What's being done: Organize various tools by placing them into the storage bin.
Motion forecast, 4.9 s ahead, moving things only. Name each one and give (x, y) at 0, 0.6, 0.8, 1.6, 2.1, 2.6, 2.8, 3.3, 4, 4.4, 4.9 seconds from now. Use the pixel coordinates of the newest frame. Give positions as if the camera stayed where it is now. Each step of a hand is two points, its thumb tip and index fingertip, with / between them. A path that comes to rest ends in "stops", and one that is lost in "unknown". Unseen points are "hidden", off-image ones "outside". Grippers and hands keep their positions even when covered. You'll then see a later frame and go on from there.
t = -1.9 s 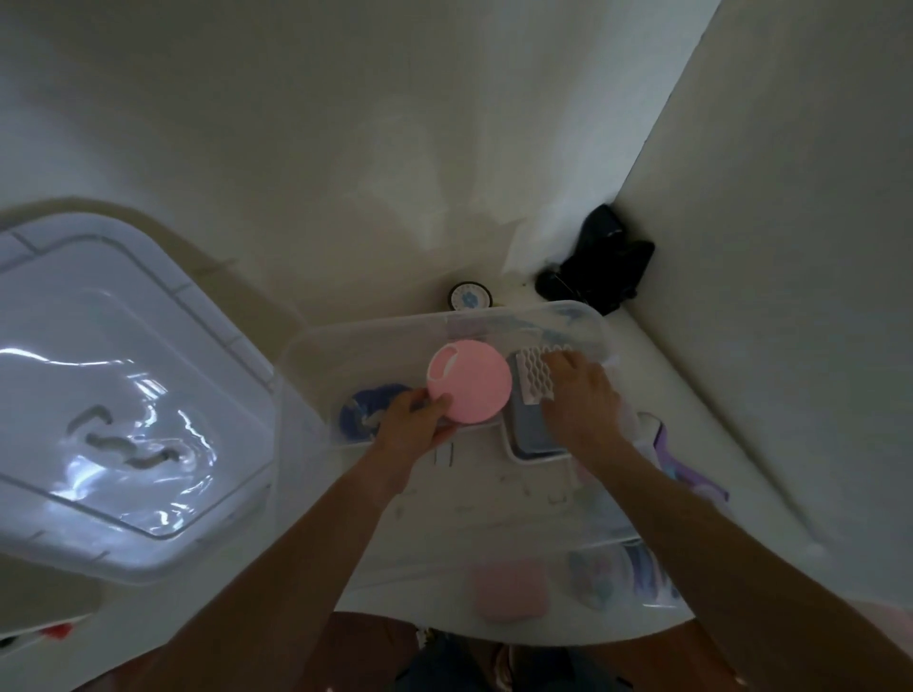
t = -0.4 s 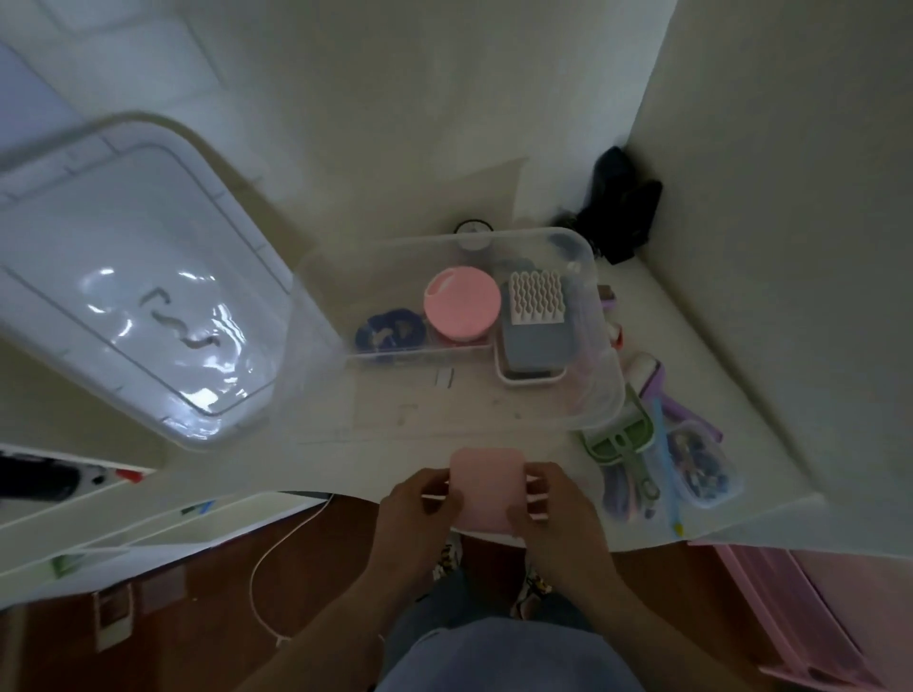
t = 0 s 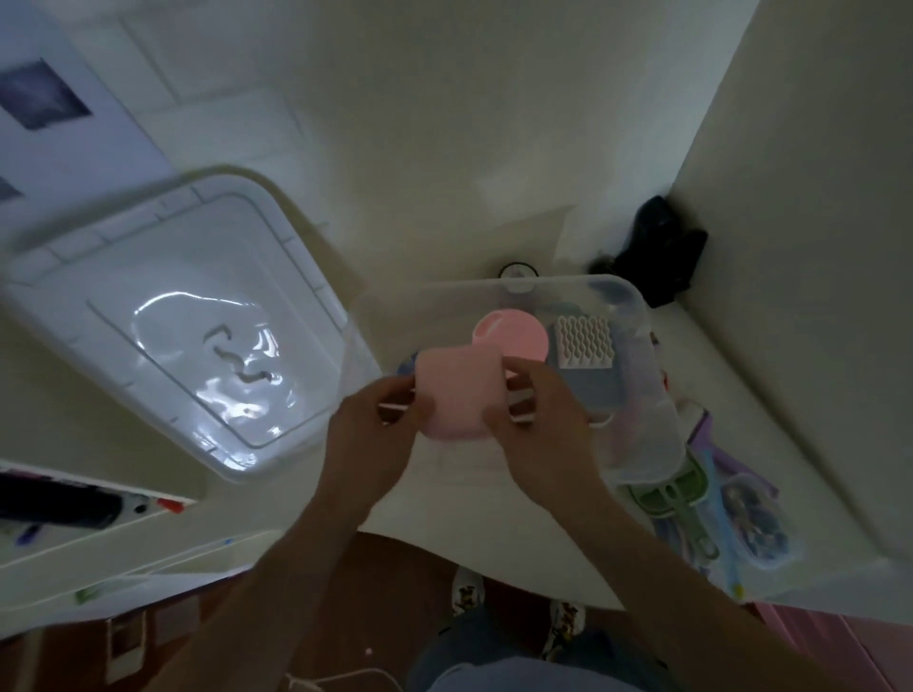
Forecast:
square pink box: (461, 390) (412, 353) stops
green dustpan and brush set: (675, 499) (675, 499) (675, 499) (675, 499) (685, 481) (676, 466) (681, 458) (679, 458) (691, 501) stops
zip bag of brushes: (713, 528) (713, 528) (713, 528) (713, 528) (719, 508) (737, 495) (786, 471) (760, 413) (767, 416) stops
purple and red lint roller pair: (654, 362) (654, 362) (654, 362) (654, 362) (654, 362) (654, 362) (654, 362) (654, 362) (654, 362) (662, 342) (721, 269)
purple lint roller with white roll: (709, 441) (709, 441) (709, 441) (709, 441) (709, 441) (709, 441) (709, 441) (709, 441) (709, 427) (714, 384) (824, 312)
left hand: (426, 397)/(425, 377) (395, 384)/(391, 358) (398, 388)/(396, 357) (740, 529)/(736, 508) (717, 546)/(698, 513) (704, 516)/(694, 497) (708, 489)/(704, 482) (734, 503)/(715, 488) (666, 390)/(623, 378) (666, 377)/(627, 365) (718, 307)/(696, 301)
right hand: (488, 407)/(505, 362) (428, 379)/(429, 368) (434, 382)/(427, 356) (798, 532)/(798, 514) (724, 549)/(746, 543) (777, 524)/(770, 525) (845, 493)/(837, 483) (795, 432)/(803, 411) (731, 439)/(728, 439) (750, 428)/(750, 413) (828, 359)/(843, 350)

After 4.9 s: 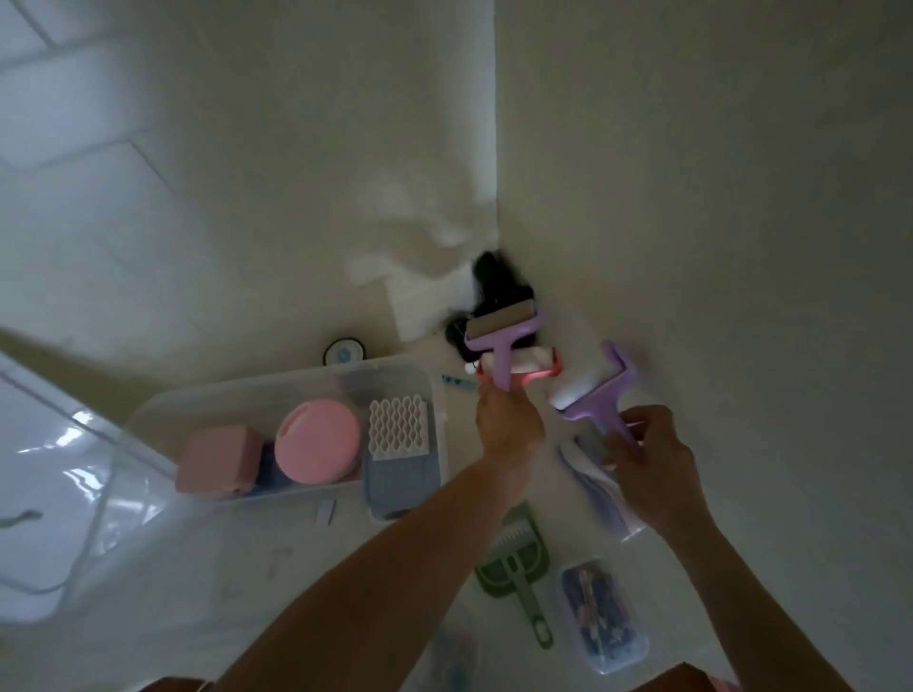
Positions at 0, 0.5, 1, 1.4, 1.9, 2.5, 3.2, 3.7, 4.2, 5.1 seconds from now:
purple and red lint roller pair: (506, 345) (302, 390) (242, 555) (265, 556) (258, 559) (229, 567) (209, 570) (205, 562) stops
purple lint roller with white roll: (598, 390) (401, 441) (261, 542) (279, 561) (265, 556) (240, 557) (250, 556) (260, 556) stops
jar with black-rimmed white lid: (344, 354) (344, 354) (344, 354) (344, 354) (344, 354) (344, 354) (344, 354) (344, 354) (335, 357) (363, 504)
left hand: (513, 384)/(500, 375) (239, 461)/(241, 469) (167, 574)/(178, 573) (200, 558)/(207, 552) (206, 561)/(231, 530) (172, 567)/(197, 531) (162, 575)/(161, 548) (181, 487)/(194, 471) (293, 344)/(304, 344) (317, 542)/(332, 505)
right hand: (612, 438)/(625, 427) (442, 501)/(450, 481) (310, 566)/(303, 554) (293, 546)/(308, 544) (269, 583)/(283, 532) (247, 576)/(259, 519) (271, 578)/(285, 518) (268, 520)/(269, 495) (314, 366)/(333, 357) (257, 550)/(362, 501)

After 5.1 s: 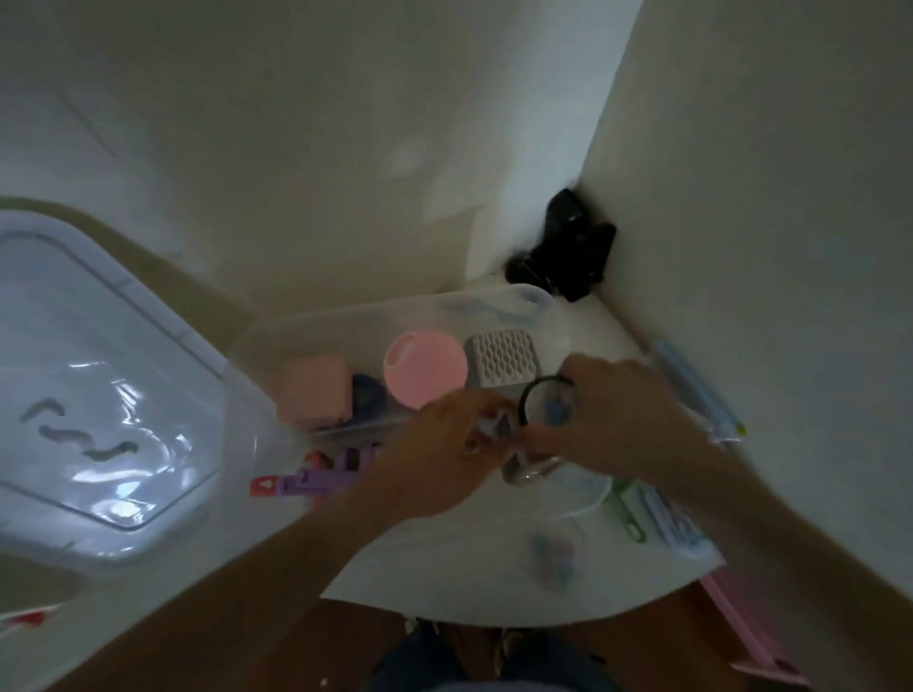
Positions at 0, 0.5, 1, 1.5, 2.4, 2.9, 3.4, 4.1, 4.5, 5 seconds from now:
zip bag of brushes: (695, 392) (695, 392) (695, 392) (682, 403) (629, 337) (417, 412) (439, 487) (439, 492) stops
jar with black-rimmed white lid: (546, 410) (507, 440) (534, 459) stops
long blue scrub brush: hidden (497, 312) (497, 312) (497, 312) (497, 312) (497, 312) (497, 312) (497, 312) (497, 312) (476, 312)
left hand: (511, 444)/(513, 412) (504, 465)/(498, 467) (551, 416)/(536, 432) (704, 404)/(676, 382) (614, 340)/(574, 314) (364, 429)/(358, 407) (396, 476)/(397, 473) (403, 483)/(429, 453) (458, 322)/(453, 297) (480, 279)/(470, 281)
right hand: (498, 443)/(564, 403) (521, 456)/(524, 452) (605, 444)/(603, 426) (719, 436)/(732, 444) (706, 352)/(718, 332) (457, 417)/(468, 398) (475, 454)/(468, 450) (456, 482)/(459, 474) (527, 315)/(515, 303) (512, 309)/(509, 303)

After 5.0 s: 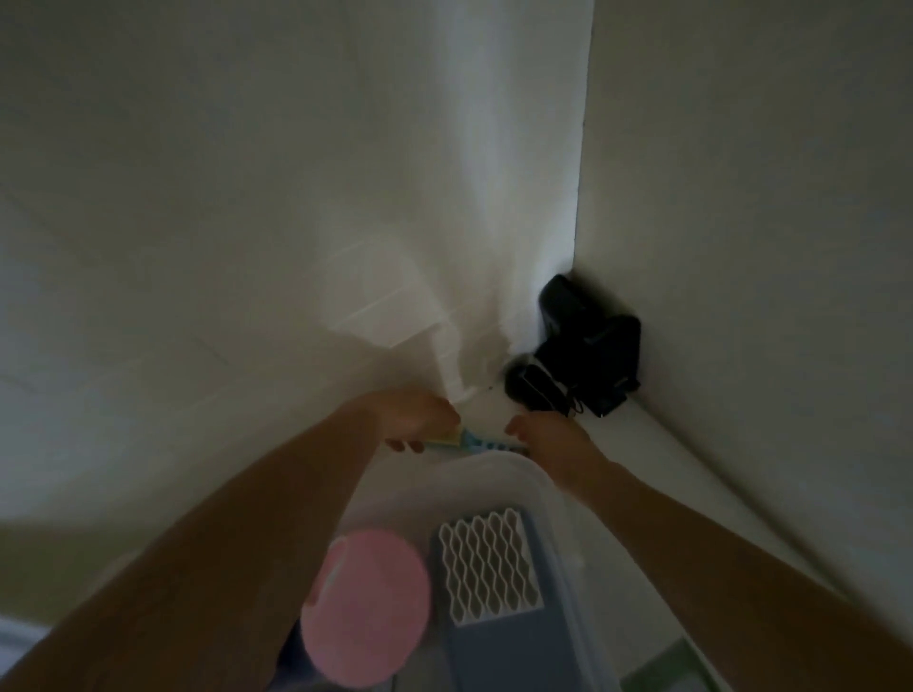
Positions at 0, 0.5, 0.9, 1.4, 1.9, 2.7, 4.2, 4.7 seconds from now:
green dustpan and brush set: (671, 671) (671, 671) (671, 671) (671, 671) (671, 671) (671, 671) outside outside
long blue scrub brush: (478, 442) (491, 399) outside outside outside (380, 689) (356, 682) (356, 682)
left hand: (459, 420)/(451, 417) (394, 439)/(404, 418) outside outside outside outside outside outside
right hand: (518, 447)/(515, 434) (544, 411)/(541, 396) outside outside outside outside/(375, 680) outside unknown

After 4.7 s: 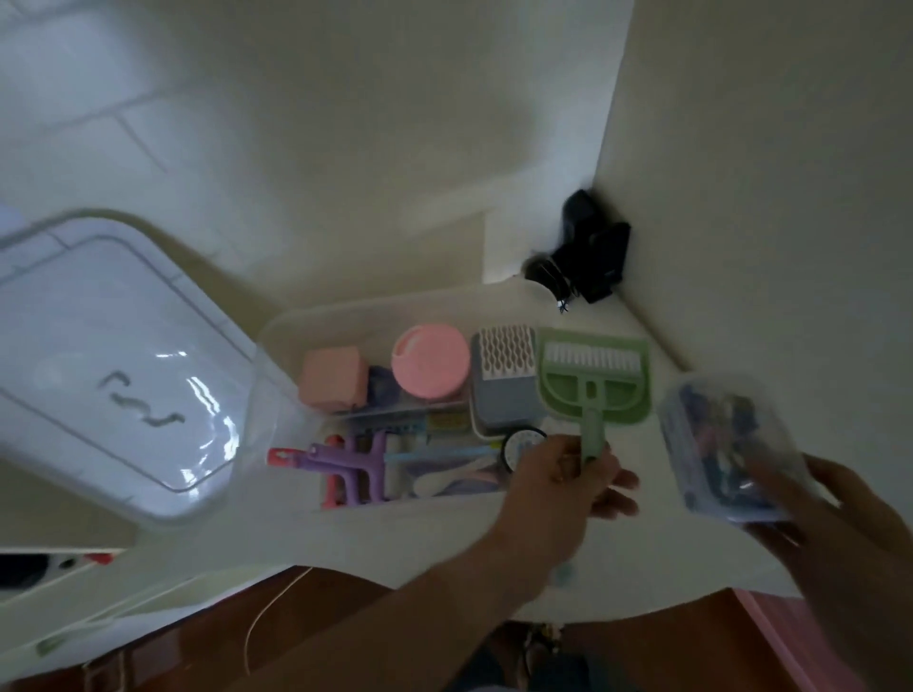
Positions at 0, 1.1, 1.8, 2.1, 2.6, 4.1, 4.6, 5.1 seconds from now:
white lattice holder: (506, 351) (506, 351) (506, 351) (506, 351) (506, 351) (540, 358) (514, 398) (433, 454)
green dustpan and brush set: (592, 382) (431, 463) stops
clear rectangular box of clips: (732, 448) (547, 433) (477, 432) (479, 407) (506, 388) (506, 341) stops
left hand: (609, 458)/(614, 457) (395, 469)/(398, 453) (432, 407)/(447, 426) (462, 412)/(471, 419) (497, 391)/(498, 402) (497, 377)/(494, 357) (408, 418)/(420, 416) (385, 456)/(392, 443)
right hand: (760, 467)/(754, 455) (547, 431)/(567, 435) (477, 433)/(493, 427) (487, 404)/(524, 373) (510, 406)/(516, 380) (512, 365)/(561, 330) (488, 391)/(539, 361) (407, 452)/(447, 432)

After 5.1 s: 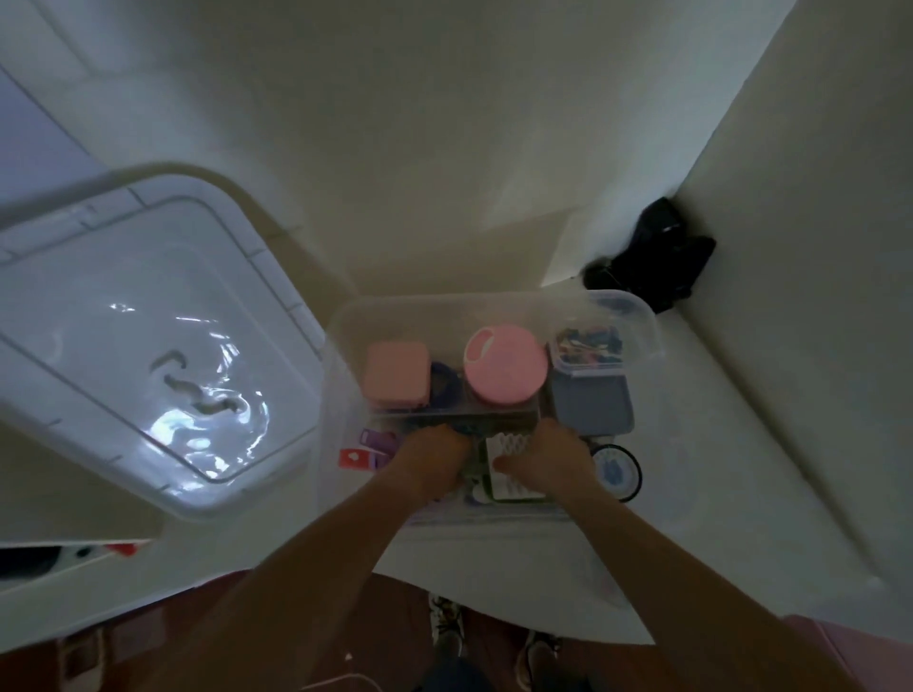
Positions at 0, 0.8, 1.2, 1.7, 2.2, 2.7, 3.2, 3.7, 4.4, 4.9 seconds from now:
white lattice holder: (511, 465) (436, 406) (388, 361) (401, 371) (386, 364) stops
small clear round container: (606, 578) (606, 578) (606, 578) (606, 578) (606, 578) (633, 568) (651, 492) (491, 456) (529, 447) (605, 408)
left hand: (458, 463)/(461, 448) (391, 426)/(393, 410) (370, 398)/(382, 364) (375, 413)/(389, 370) (636, 582)/(620, 564) (630, 576)/(615, 551) (625, 502)/(613, 477) (449, 451)/(471, 449) (497, 433)/(491, 433) (583, 400)/(575, 408)
right hand: (492, 464)/(528, 443) (419, 399)/(472, 381) (397, 378)/(413, 359) (431, 394)/(434, 350) (743, 584)/(751, 580) (655, 585)/(666, 551) (690, 517)/(697, 469) (500, 464)/(516, 428) (619, 392)/(616, 404) (626, 433)/(636, 416)

